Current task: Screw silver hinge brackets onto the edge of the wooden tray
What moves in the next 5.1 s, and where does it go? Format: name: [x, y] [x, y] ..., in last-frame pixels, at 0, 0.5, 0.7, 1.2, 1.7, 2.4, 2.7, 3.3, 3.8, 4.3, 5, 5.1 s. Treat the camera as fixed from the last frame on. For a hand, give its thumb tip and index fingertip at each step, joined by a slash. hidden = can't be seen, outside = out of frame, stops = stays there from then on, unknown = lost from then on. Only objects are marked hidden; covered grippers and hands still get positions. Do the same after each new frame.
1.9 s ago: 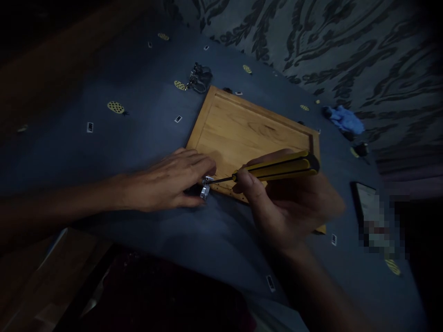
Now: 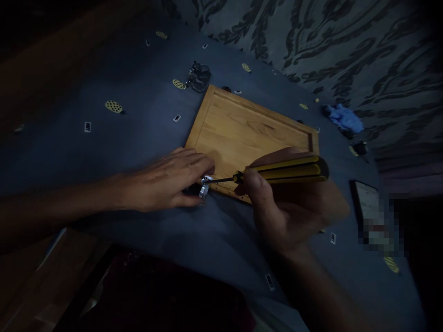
yellow and black screwdriver: [273, 172] [262, 167] [266, 166] [263, 172] [265, 172] [268, 172] [265, 172] [263, 171] [261, 171] [261, 172] stops
right hand: [235, 169]/[243, 178] [230, 167]/[239, 167] [239, 165]/[245, 149] [240, 167]/[240, 166] unknown

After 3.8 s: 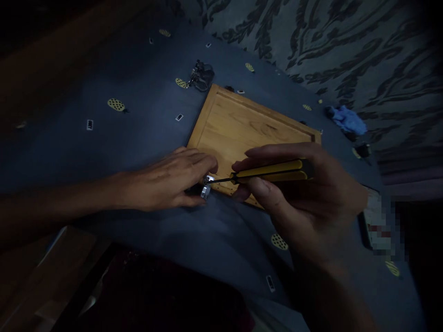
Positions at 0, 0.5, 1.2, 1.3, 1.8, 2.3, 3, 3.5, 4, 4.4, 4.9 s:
yellow and black screwdriver: [267, 172] [266, 173] [265, 175] [264, 176] [264, 164] [266, 169] [255, 143] [253, 141] [255, 144] [250, 145] [247, 130]
left hand: [205, 200]/[210, 181] [205, 200]/[210, 181] [204, 199]/[210, 182] [205, 199]/[210, 182] [231, 160]/[235, 138] [279, 181]/[262, 171] [267, 159]/[252, 152] [273, 166]/[242, 157] [271, 166]/[244, 162] [268, 160]/[248, 157] [256, 148]/[258, 134]
right hand: [237, 174]/[244, 160] [236, 172]/[239, 168] [224, 172]/[250, 182] [224, 169]/[251, 183] [219, 167]/[251, 181] [230, 166]/[255, 182] [197, 207]/[207, 173] [198, 199]/[207, 176] [195, 200]/[207, 178] [197, 199]/[206, 175] [196, 199]/[205, 173]

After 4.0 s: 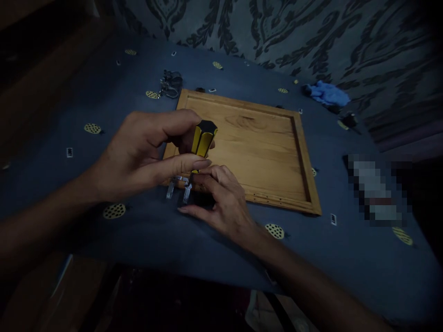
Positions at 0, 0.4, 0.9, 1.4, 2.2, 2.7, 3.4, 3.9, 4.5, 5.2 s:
yellow and black screwdriver: [201, 146] [200, 147] [190, 135] [192, 143] [192, 148] [191, 149] [183, 138] [186, 142] [189, 147] [165, 113]
left hand: [217, 164]/[198, 164] [217, 158]/[203, 158] [203, 149]/[201, 137] [207, 155]/[201, 147] [203, 163]/[212, 160] [202, 165]/[213, 161] [202, 152]/[200, 141] [203, 158]/[199, 148] [202, 161]/[203, 156] [195, 121]/[176, 114]

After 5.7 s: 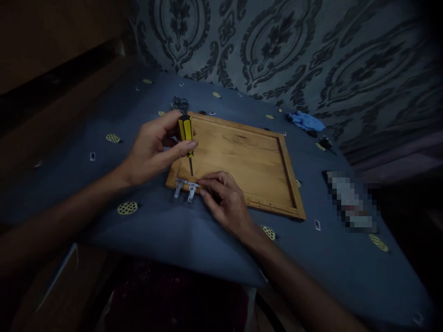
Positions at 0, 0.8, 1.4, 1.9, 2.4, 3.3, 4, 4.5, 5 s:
yellow and black screwdriver: [188, 140] [190, 144] [191, 147] [192, 151] [192, 152] [191, 150] [194, 156] [195, 157] hidden
left hand: [204, 145]/[194, 140] [205, 152]/[200, 145] [203, 157]/[202, 150] [204, 160]/[203, 155] [204, 162]/[204, 156] [205, 164]/[208, 153] [206, 168]/[212, 161] [210, 172]/[213, 167] unknown
right hand: [201, 189]/[194, 184] [192, 206]/[190, 182] [183, 204]/[190, 184] stops

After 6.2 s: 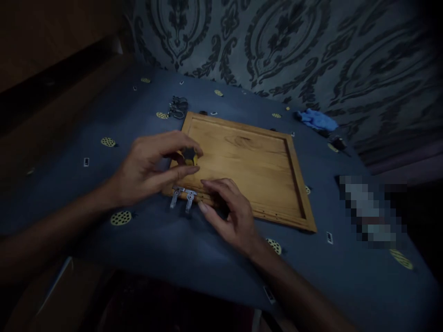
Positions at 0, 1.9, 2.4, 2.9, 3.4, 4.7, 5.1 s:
yellow and black screwdriver: [190, 159] [200, 161] stops
silver hinge bracket: hidden hidden hidden hidden [164, 118] [210, 170] [209, 171]
left hand: [198, 167]/[203, 160] [171, 113]/[169, 104] unknown
right hand: [199, 204]/[198, 185] [209, 179]/[204, 176] [210, 179]/[204, 177] [210, 179]/[204, 177] [209, 179]/[204, 177] [211, 183]/[207, 183] [211, 182]/[206, 186]

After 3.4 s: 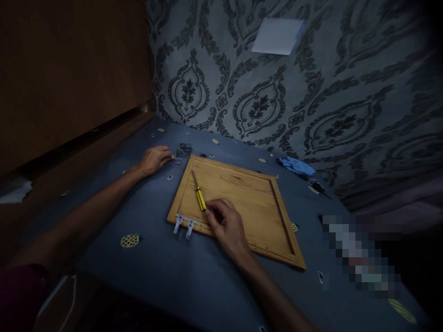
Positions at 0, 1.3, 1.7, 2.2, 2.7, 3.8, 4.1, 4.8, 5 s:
silver hinge bracket: [173, 157] [208, 202] [207, 202] [207, 203] [207, 203] [206, 205] [209, 217] [204, 231] [203, 231]
left hand: [172, 157]/[169, 158] [205, 188]/[201, 191] [181, 156]/[179, 150] [178, 159]/[177, 152] [167, 160]/[171, 160] [161, 162]/[167, 165] [180, 176]/[183, 177] [200, 250]/[203, 231] [202, 248]/[204, 229]
right hand: [207, 210]/[203, 208] [209, 213]/[205, 213] [209, 212]/[205, 216] [209, 212]/[204, 215] [208, 212]/[204, 215] [208, 215]/[203, 217] [209, 226]/[202, 234] [199, 239]/[196, 252] [197, 239]/[197, 252]

